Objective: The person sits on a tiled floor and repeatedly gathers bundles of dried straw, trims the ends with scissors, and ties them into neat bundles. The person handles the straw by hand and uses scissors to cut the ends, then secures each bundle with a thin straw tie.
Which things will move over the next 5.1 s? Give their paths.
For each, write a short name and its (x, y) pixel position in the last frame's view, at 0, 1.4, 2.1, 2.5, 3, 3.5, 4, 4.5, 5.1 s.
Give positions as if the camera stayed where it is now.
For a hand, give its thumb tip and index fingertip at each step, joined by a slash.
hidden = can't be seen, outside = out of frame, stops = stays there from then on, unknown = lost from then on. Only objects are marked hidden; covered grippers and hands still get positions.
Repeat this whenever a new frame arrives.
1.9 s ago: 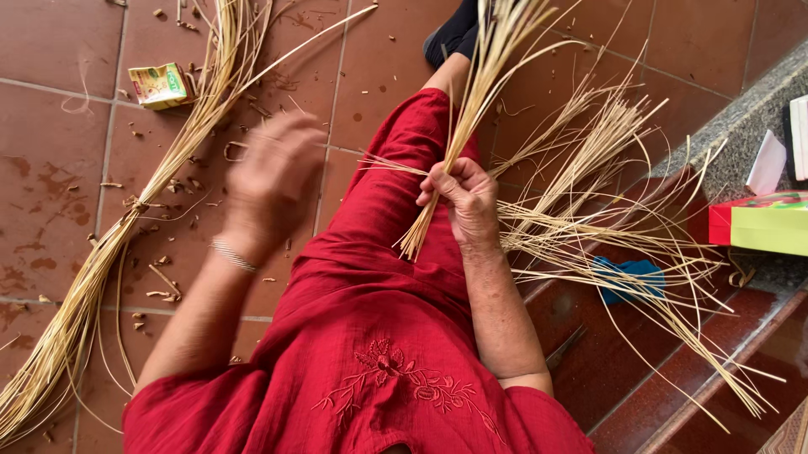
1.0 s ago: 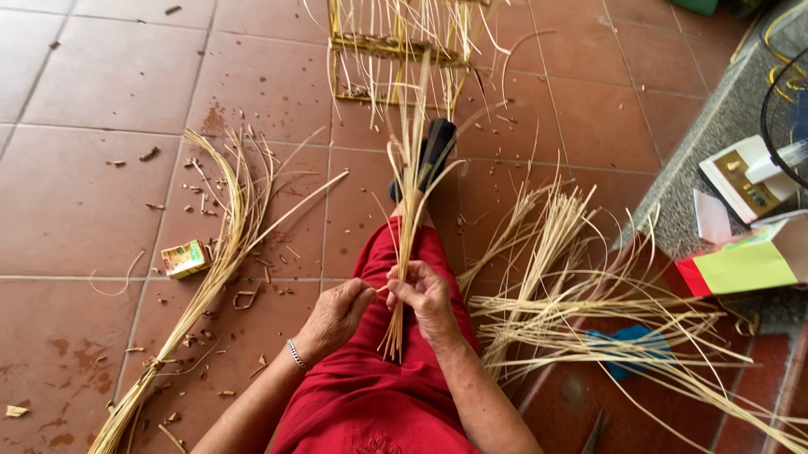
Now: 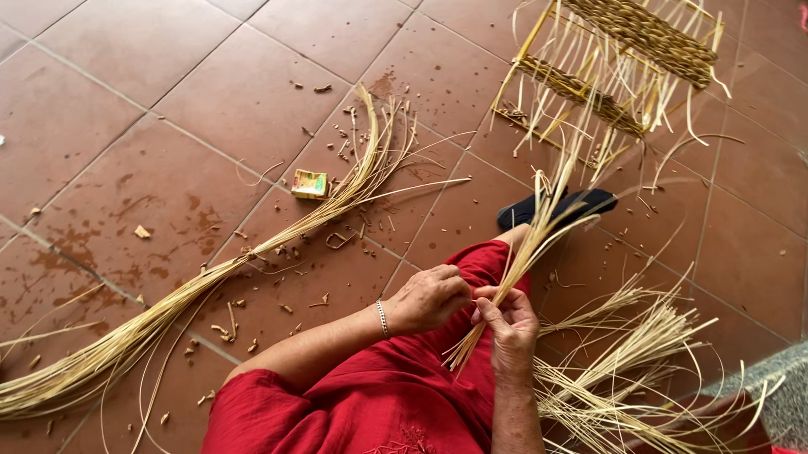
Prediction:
slim straw bundle with flared end: (530, 246) (498, 227) (503, 253) (492, 255) (485, 253) (490, 247) (471, 249) (456, 244) (467, 251)
left hand: (465, 300)/(462, 297) (465, 283)/(457, 279) (451, 292)/(451, 287) (449, 279)/(442, 277) (450, 290)/(445, 286) (448, 315)/(436, 308) (437, 219)/(440, 214) (442, 199)/(435, 193) (411, 239)/(418, 224)
right hand: (483, 302)/(491, 292) (482, 292)/(480, 276) (479, 296)/(475, 275) (467, 298)/(463, 280) (463, 299)/(465, 283) (461, 292)/(458, 279) (450, 301)/(451, 289) (447, 306)/(451, 295) (459, 293)/(453, 282)

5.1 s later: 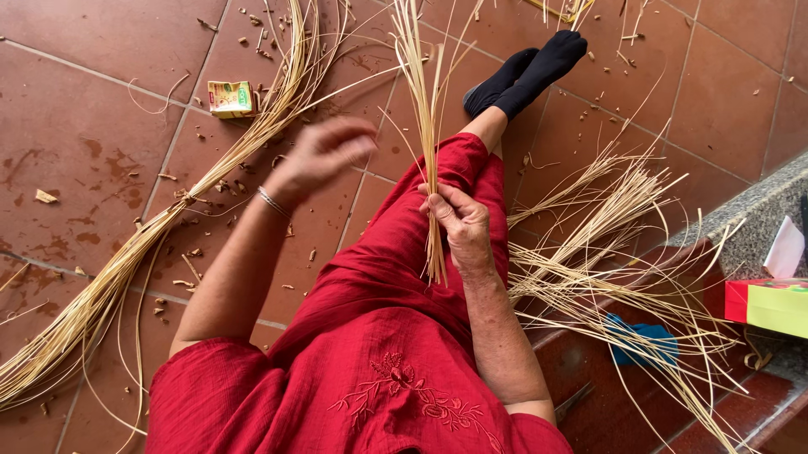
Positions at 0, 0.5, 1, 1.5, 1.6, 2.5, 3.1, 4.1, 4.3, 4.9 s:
slim straw bundle with flared end: (429, 158) (365, 125) (279, 111) (205, 174) (206, 178) (196, 125) stops
thick untied straw bundle: (612, 309) (612, 309) (612, 309) (612, 309) (612, 309) (612, 309) (612, 309) (564, 319) (561, 313) (586, 306)
left hand: (367, 149)/(372, 129) (388, 149)/(396, 147) (336, 162)/(333, 156) (239, 196)/(228, 189) (237, 198)/(225, 193) (387, 140)/(390, 136) (554, 262)/(573, 242) (504, 337)/(525, 285) (501, 325)/(515, 288) (532, 307)/(525, 298)
right hand: (431, 199)/(423, 188) (413, 216)/(405, 200) (383, 202)/(386, 179) (414, 212)/(409, 202) (415, 213)/(410, 203) (506, 289)/(506, 282) (534, 349)/(535, 351) (506, 331)/(516, 330) (506, 327)/(520, 325) (547, 328)/(546, 325)

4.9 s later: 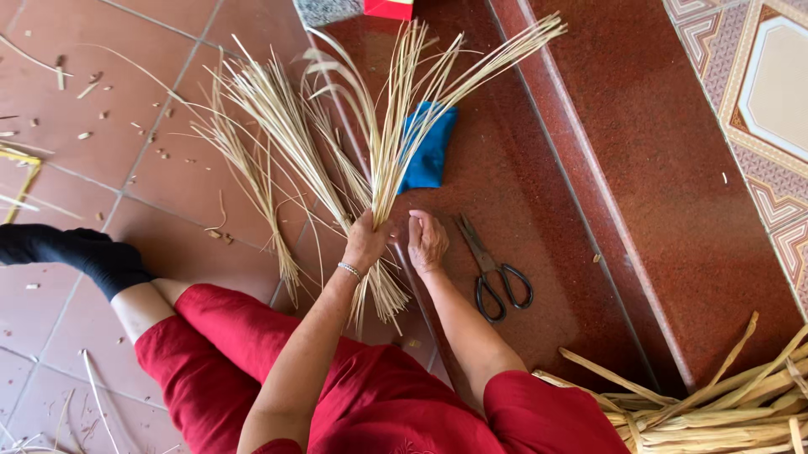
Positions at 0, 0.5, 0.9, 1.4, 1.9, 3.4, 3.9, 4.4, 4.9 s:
thick untied straw bundle: (389, 170) (329, 240) (290, 319) (181, 363) outside (80, 429) (74, 435) (77, 426) (136, 325)
thin wispy tied straw bundle: (252, 183) (252, 183) (252, 183) (252, 183) (252, 183) (260, 203) (303, 178) (306, 187) (297, 150)
left hand: (391, 220)/(384, 221) (336, 253)/(309, 238) (264, 365)/(263, 351) (234, 412)/(228, 393) outside outside/(171, 451) outside (155, 448)/(152, 444) (149, 326)/(141, 326)
right hand: (412, 212)/(411, 207) (433, 179)/(380, 152) (344, 196)/(325, 183) (161, 342)/(168, 370) (315, 245)/(329, 233) (304, 230)/(307, 227) (335, 210)/(337, 194) (340, 214)/(341, 212) (352, 206)/(350, 197)

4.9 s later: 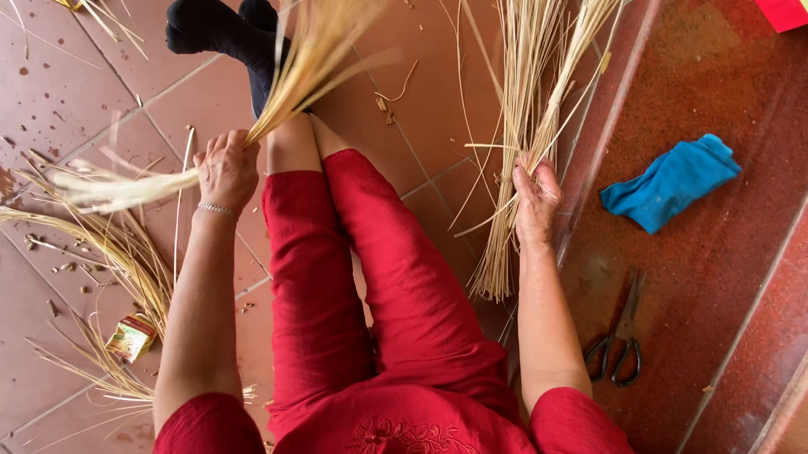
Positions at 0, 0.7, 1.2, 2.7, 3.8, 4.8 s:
thin wispy tied straw bundle: (559, 95) (426, 113) (400, 130) (407, 177) (365, 137) (403, 214)
short small straw bundle: (552, 127) (552, 127) (552, 127) (552, 127) (558, 117) (561, 153)
left hand: (256, 140)/(248, 133) (447, 190)/(435, 178) (430, 181)/(431, 182) (441, 212)/(441, 203) (465, 256)/(465, 237) (463, 214)/(456, 201)
right hand: (517, 169)/(521, 159) (440, 193)/(447, 174) (459, 176)/(435, 177) (453, 228)/(451, 212) (542, 136)/(557, 137) (551, 197)/(545, 186)

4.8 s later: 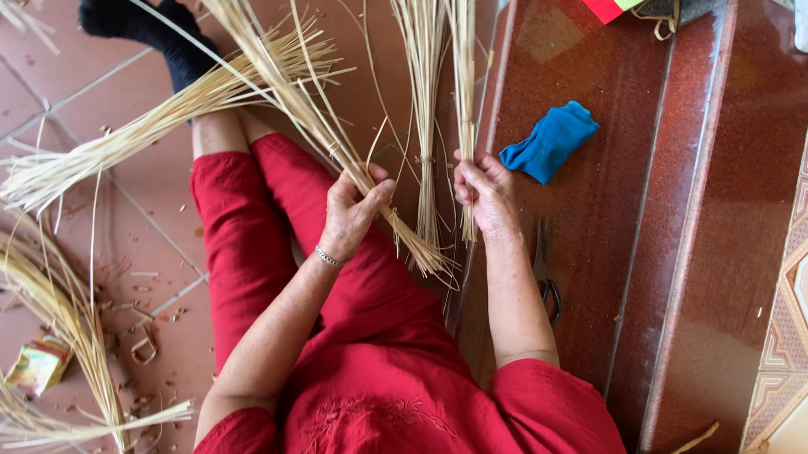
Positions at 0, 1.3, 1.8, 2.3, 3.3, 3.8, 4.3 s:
thin wispy tied straw bundle: (316, 126) (143, 302) (164, 286) (178, 280) (177, 274) (159, 277) (147, 265)
short small straw bundle: (466, 126) (210, 296) (236, 282) (244, 283) (242, 274) (233, 282) (214, 282)
left hand: (389, 184)/(383, 175) (191, 277)/(180, 273) (225, 263)/(216, 260) (218, 265)/(218, 260) (219, 257)/(219, 252) (205, 254)/(215, 249) (180, 252)/(189, 239)
right hand: (464, 165)/(458, 158) (429, 229)/(419, 226) (411, 235)/(407, 240) (431, 211)/(427, 186) (389, 242)/(392, 244) (417, 215)/(384, 188) (372, 240)/(354, 221)

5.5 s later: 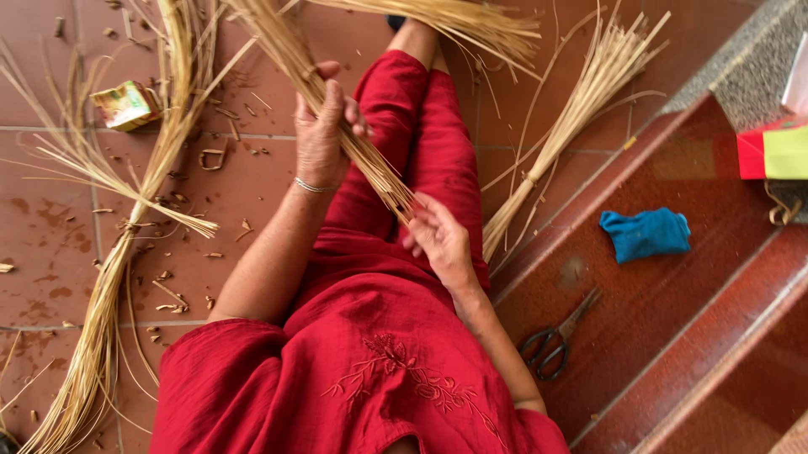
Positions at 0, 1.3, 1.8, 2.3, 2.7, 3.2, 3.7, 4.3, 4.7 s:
thin wispy tied straw bundle: (300, 69) (446, 84) (463, 81) (474, 68) (449, 59) (362, 31) (431, 31) (445, 36) (373, 70)
short small straw bundle: (338, 126) (498, 87) (528, 116) (523, 125) (474, 131) (422, 66) (486, 68) (508, 72) (513, 103)
left hand: (334, 84)/(338, 67) (428, 137)/(427, 119) (429, 146)/(427, 128) (414, 151)/(410, 152) (371, 149)/(370, 150) (339, 124)/(334, 125) (410, 128)/(406, 125) (434, 136)/(435, 130) (398, 119)/(402, 118)
right hand: (418, 221)/(419, 195) (446, 148)/(448, 126) (451, 147)/(458, 136) (452, 147)/(453, 137) (525, 122)/(523, 122) (658, 114)/(708, 96) (441, 131)/(434, 110) (464, 115)/(440, 110) (498, 115)/(474, 112)

